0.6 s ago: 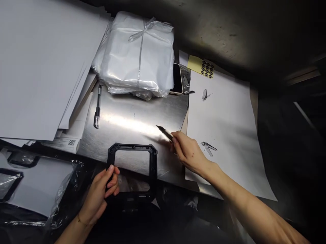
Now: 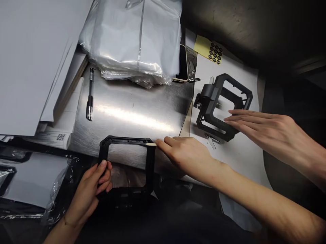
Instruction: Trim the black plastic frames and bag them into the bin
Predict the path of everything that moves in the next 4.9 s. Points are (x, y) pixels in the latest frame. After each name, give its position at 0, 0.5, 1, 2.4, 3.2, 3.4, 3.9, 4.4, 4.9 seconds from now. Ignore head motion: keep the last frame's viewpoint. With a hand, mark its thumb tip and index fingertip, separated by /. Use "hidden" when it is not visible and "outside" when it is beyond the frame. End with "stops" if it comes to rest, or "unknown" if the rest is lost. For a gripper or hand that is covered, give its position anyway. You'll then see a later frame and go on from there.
black plastic frame: (127, 167) (126, 167) (126, 167) (126, 166) (126, 166) (126, 166) (127, 166) (127, 168) (125, 178)
cream-handled craft knife: (157, 144) (157, 146) (163, 147) (155, 144) (164, 148) (162, 147) (175, 134) (178, 140) (178, 140)
left hand: (106, 161)/(113, 168) (107, 159)/(112, 169) (108, 159)/(110, 169) (109, 158)/(112, 169) (108, 159)/(111, 169) (108, 158)/(111, 169) (109, 159)/(111, 170) (107, 160)/(111, 169) (105, 161)/(108, 172)
right hand: (172, 148)/(159, 144) (175, 148)/(165, 150) (183, 154)/(172, 156) (174, 146)/(162, 147) (168, 149)/(176, 157) (168, 149)/(175, 156) (176, 139)/(170, 136) (146, 143)/(142, 146) (181, 206)/(172, 206)

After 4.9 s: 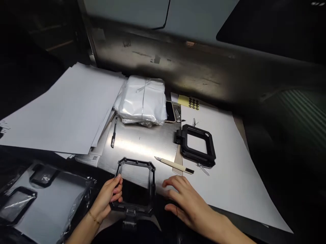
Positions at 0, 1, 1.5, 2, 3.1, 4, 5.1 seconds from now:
black plastic frame: (134, 186) hidden hidden hidden outside outside (33, 226)
clear plastic bag: hidden (140, 98) (148, 103) (151, 118) outside outside (25, 223)
right hand: (169, 199)/(163, 199) (142, 105)/(143, 104) (152, 100)/(153, 99) (144, 127)/(154, 131) outside outside (31, 217)/(35, 221)

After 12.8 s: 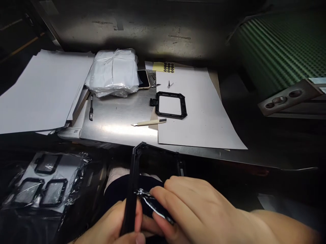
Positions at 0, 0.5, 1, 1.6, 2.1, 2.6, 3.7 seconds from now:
metal nail clipper: (152, 203) (155, 206) (151, 205) (151, 192) (151, 194) (155, 196) (152, 188)
right hand: (166, 211)/(159, 209) (167, 209)/(165, 214) (165, 220)/(160, 219) (161, 203)/(157, 194) (161, 212)/(157, 206) (165, 205)/(162, 200) (162, 197)/(161, 190)

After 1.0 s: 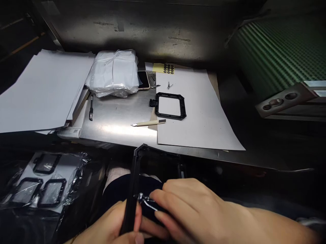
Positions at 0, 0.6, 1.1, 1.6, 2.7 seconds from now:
metal nail clipper: (150, 203) (150, 190) (150, 193) (154, 195) (151, 187)
left hand: (150, 234)/(166, 240) (148, 235)/(169, 226) (148, 234)/(174, 234) (154, 225)/(179, 230) unknown
right hand: (163, 217)/(158, 217) (160, 201)/(156, 193) (160, 210)/(156, 205) (163, 203)/(161, 199) (161, 196)/(160, 189)

